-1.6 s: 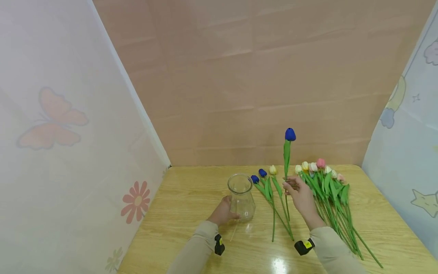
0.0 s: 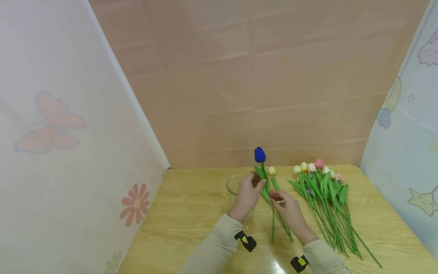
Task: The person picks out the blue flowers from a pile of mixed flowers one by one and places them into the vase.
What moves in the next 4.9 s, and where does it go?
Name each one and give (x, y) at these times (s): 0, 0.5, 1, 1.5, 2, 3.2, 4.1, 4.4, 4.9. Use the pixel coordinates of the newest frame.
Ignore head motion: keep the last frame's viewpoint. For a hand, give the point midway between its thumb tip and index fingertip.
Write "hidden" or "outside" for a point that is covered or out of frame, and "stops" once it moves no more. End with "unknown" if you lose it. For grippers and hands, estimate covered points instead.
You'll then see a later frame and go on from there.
blue tulip: (266, 184) (236, 154) (228, 164) (235, 179) (240, 176) stops
left hand: (270, 179) (241, 152) (232, 164) (240, 179) (229, 174) (238, 210) stops
right hand: (273, 199) (273, 205) (274, 204) (275, 205) (275, 205) (277, 207) (290, 205) (289, 211) (291, 214)

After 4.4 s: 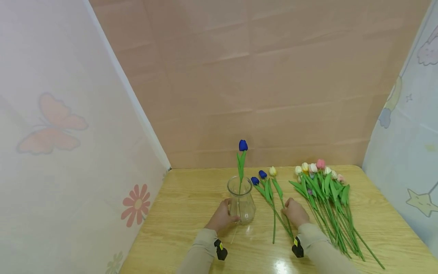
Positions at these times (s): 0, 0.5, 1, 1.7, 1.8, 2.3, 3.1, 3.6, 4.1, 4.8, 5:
pale yellow tulip: (281, 194) (281, 194) (299, 179) (330, 185) (331, 186) stops
right hand: (290, 212) (292, 214) (307, 197) (340, 201) (341, 204) (341, 209) (334, 201) (288, 196) (277, 209) (280, 211) (281, 206)

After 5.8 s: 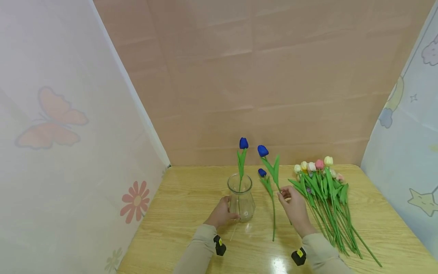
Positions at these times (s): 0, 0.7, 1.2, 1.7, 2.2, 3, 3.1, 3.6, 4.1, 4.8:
blue tulip: (276, 181) (272, 186) (271, 187) (268, 188) (260, 177) (222, 167) (227, 168) (236, 182) (247, 183) (247, 183)
left hand: (238, 209) (236, 199) (252, 177) (272, 186) (265, 178) (228, 167) (232, 170) (243, 184) (235, 182) (236, 209)
right hand: (283, 194) (280, 199) (279, 198) (276, 200) (274, 203) stops

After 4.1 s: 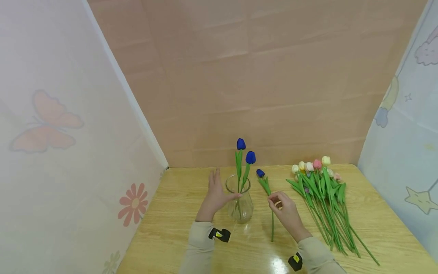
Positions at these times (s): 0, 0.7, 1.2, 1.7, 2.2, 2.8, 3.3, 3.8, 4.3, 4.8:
blue tulip: (269, 193) (269, 193) (269, 193) (269, 193) (271, 194) (276, 191) (289, 169) (283, 168) (281, 169) (277, 173)
left hand: (233, 183) (234, 210) (236, 211) (236, 211) (236, 211) (236, 211) (236, 212) (236, 212) (226, 192) (268, 176)
right hand: (273, 203) (273, 204) (275, 204) (280, 215) (278, 218) (282, 210) (291, 191) (288, 193) (287, 196) (283, 198)

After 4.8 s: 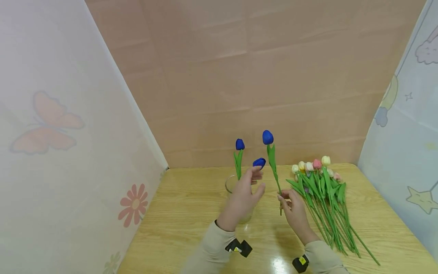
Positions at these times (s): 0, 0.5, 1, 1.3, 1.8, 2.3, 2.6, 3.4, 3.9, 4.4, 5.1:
blue tulip: (239, 175) (239, 175) (239, 175) (239, 175) (239, 175) (239, 175) (239, 175) (239, 175) (239, 175) (239, 175) (250, 168)
blue tulip: (275, 173) (272, 175) (266, 172) (222, 156) (213, 159) (231, 172) (237, 178) (236, 176) (236, 176) (236, 176) (247, 169)
clear glass vase: (231, 190) (231, 190) (231, 190) (231, 190) (231, 190) (231, 190) (231, 190) (231, 190) (231, 190) (237, 198) (247, 190)
left hand: (267, 176) (279, 178) (277, 175) (238, 157) (219, 156) (237, 175) (242, 181) (227, 184) (237, 208) (237, 208) (250, 201)
right hand: (283, 198) (281, 199) (278, 204) (278, 204) (278, 204) (279, 205) stops

